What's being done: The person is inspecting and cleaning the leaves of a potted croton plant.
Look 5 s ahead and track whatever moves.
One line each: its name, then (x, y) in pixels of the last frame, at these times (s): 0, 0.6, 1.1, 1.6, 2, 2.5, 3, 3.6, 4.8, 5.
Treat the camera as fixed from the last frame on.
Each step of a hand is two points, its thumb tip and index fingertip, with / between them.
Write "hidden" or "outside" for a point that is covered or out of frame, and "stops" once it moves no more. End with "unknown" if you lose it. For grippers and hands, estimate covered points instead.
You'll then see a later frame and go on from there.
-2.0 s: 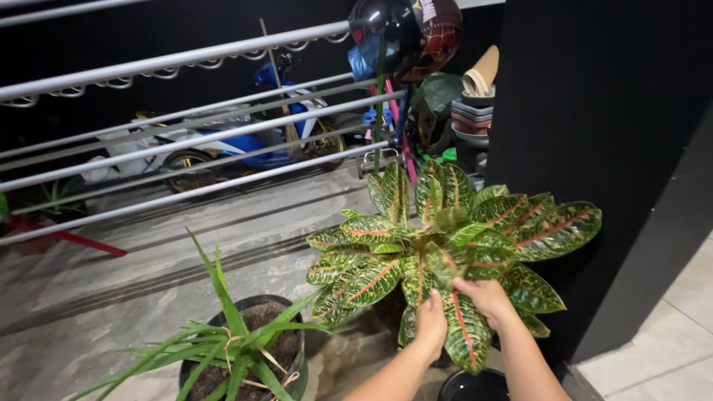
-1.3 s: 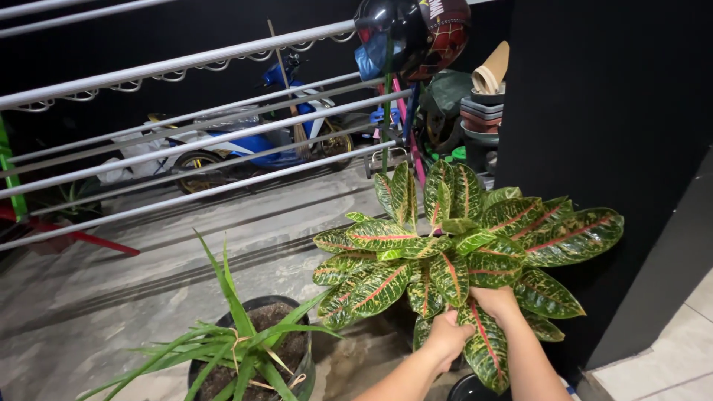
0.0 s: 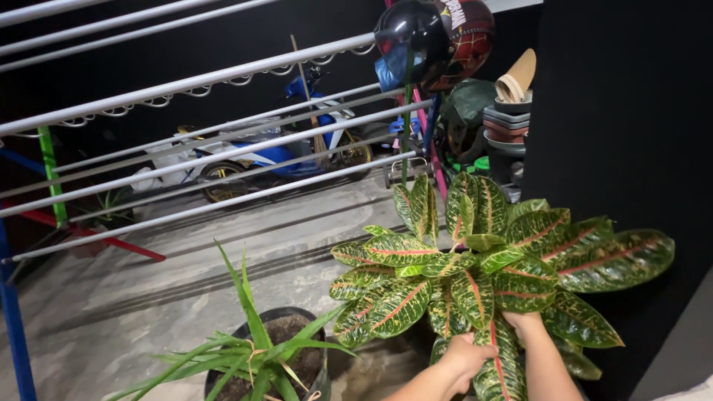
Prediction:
large croton leaf with red midrib: (500, 368) (550, 317) (566, 311) (575, 318) (580, 323) (572, 339) (584, 337) (564, 340) (536, 356) (529, 351)
left hand: (497, 348)/(498, 343) (475, 300)/(476, 302) (516, 274)/(507, 251) (494, 273)/(522, 282) (517, 304)/(524, 305) (519, 330)/(535, 338) (526, 330)/(542, 330) (528, 341)/(518, 327) (514, 332)/(520, 331) (507, 330)/(518, 331)
right hand: (495, 290)/(501, 278) (573, 267)/(543, 266) (613, 288)/(539, 270) (613, 286)/(548, 274) (614, 284)/(553, 271) (625, 310)/(553, 299) (645, 314)/(561, 301) (590, 308)/(551, 309) (559, 323)/(536, 329) (556, 322)/(545, 328)

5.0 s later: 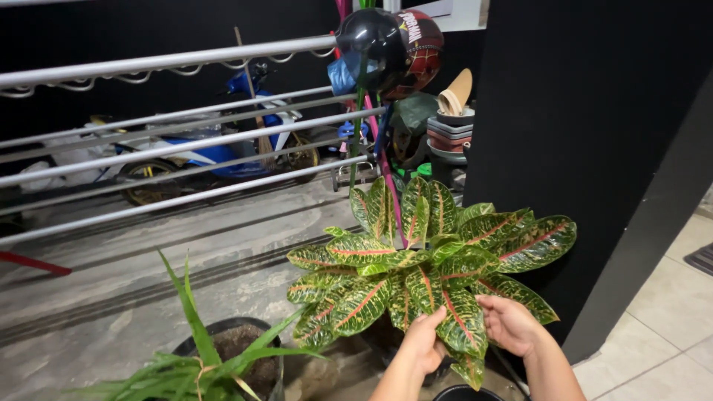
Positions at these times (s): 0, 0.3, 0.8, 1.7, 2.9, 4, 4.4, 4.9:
large croton leaf with red midrib: (460, 322) (462, 324) (459, 331) (458, 339) (456, 338) (452, 337) (454, 331) (436, 316)
left hand: (443, 305)/(451, 306) (448, 308)/(453, 309) (446, 310)/(453, 309) (444, 314)/(455, 314) (415, 313)/(443, 309) (440, 322)/(446, 321) (437, 316)/(441, 321) (424, 322)/(425, 327)
right hand: (481, 296)/(472, 303) (479, 293)/(472, 297) (467, 302)/(460, 310) (469, 309)/(464, 309) (472, 295)/(462, 307) (469, 293)/(471, 303) (455, 295)/(452, 298) (446, 285)/(437, 289)

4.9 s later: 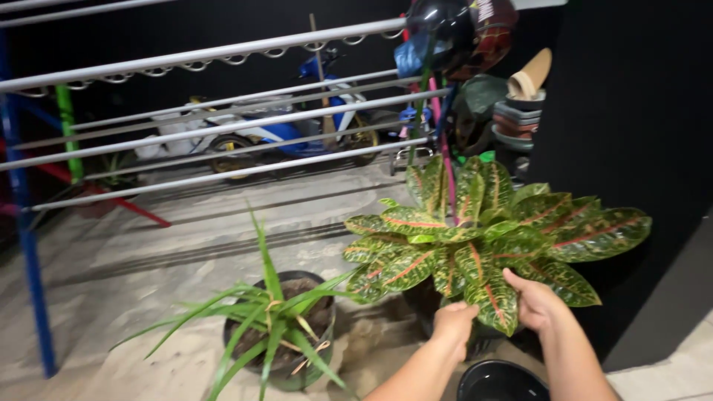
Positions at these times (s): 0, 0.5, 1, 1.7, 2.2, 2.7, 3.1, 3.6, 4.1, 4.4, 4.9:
large croton leaf with red midrib: (492, 301) (495, 301) (495, 297) (495, 293) (495, 287) (487, 276) (499, 270) (516, 265) (511, 276) (521, 294) (525, 297)
left hand: (479, 305)/(479, 310) (489, 303)/(489, 301) (490, 299)/(492, 299) (489, 298)/(495, 307) (492, 295)/(496, 303) (488, 283)/(492, 299) (506, 278)/(509, 293) (515, 267)/(516, 277) (508, 278)/(520, 292) (523, 297)/(527, 308) (508, 281)/(521, 284)
right hand: (505, 271)/(495, 275) (499, 290)/(502, 295) (503, 296)/(498, 295) (523, 291)/(506, 298) (506, 299)/(502, 316) (492, 301)/(491, 311) (514, 297)/(518, 303) (523, 286)/(518, 281) (524, 291)/(529, 311) (544, 282)/(536, 298) (538, 289)/(536, 295)

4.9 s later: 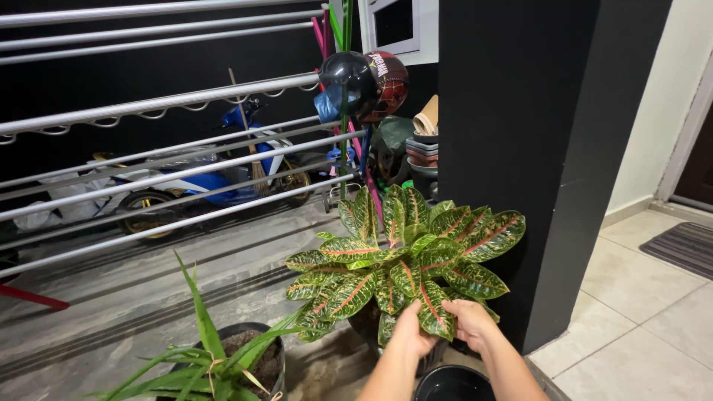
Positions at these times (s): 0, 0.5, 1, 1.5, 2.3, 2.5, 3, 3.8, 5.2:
large croton leaf with red midrib: (435, 311) (441, 308) (432, 305) (421, 299) (422, 311) (421, 311) (432, 313) (433, 312) (450, 298)
left hand: (419, 299)/(430, 299) (422, 306)/(430, 304) (420, 300)/(431, 300) (418, 305)/(420, 305) (419, 318)/(420, 313) (421, 317)/(422, 314) (421, 317)/(422, 313) (423, 317)/(425, 314) (412, 305)/(421, 312)
right hand: (443, 301)/(443, 307) (455, 281)/(445, 296) (431, 285)/(424, 294) (419, 294)/(414, 289) (420, 282)/(420, 288) (422, 286)/(424, 288) (420, 307)/(416, 298) (422, 302)/(420, 300) (436, 287)/(436, 284)

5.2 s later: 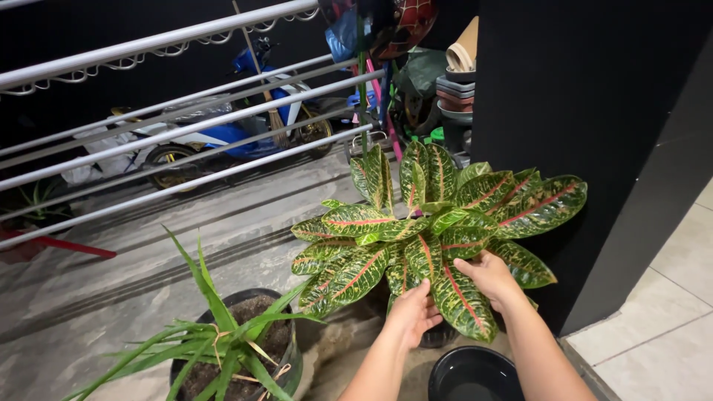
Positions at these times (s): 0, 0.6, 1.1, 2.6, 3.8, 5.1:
large croton leaf with red midrib: (463, 301) (487, 312) stops
left hand: (427, 280)/(437, 288) (448, 268)/(446, 273) (462, 254)/(488, 269) (468, 271)/(476, 281) (474, 285)/(476, 295) (483, 277)/(488, 289)
right hand: (456, 261)/(457, 256) (482, 253)/(487, 235) (476, 246)/(480, 244) (471, 259)/(482, 271) (478, 267)/(487, 269) (493, 270)/(502, 267)

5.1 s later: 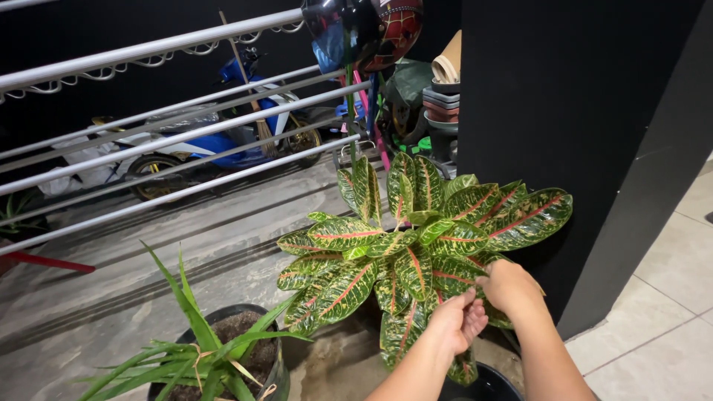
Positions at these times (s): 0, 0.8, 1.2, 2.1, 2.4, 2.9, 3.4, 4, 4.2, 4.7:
left hand: (469, 288)/(475, 300) (446, 283)/(457, 294) (456, 269)/(463, 278) (438, 272)/(445, 279) (414, 264)/(422, 267) (421, 262)/(408, 250) (431, 263)/(426, 245) (428, 266)/(420, 243) stops
right hand: (479, 281)/(488, 277) (482, 274)/(497, 275) (474, 267)/(487, 274) (465, 268)/(472, 280) (465, 269)/(477, 286) (465, 266)/(475, 270) (465, 261)/(471, 268) (466, 261)/(473, 271) (466, 261)/(469, 266) (460, 260)/(460, 260)

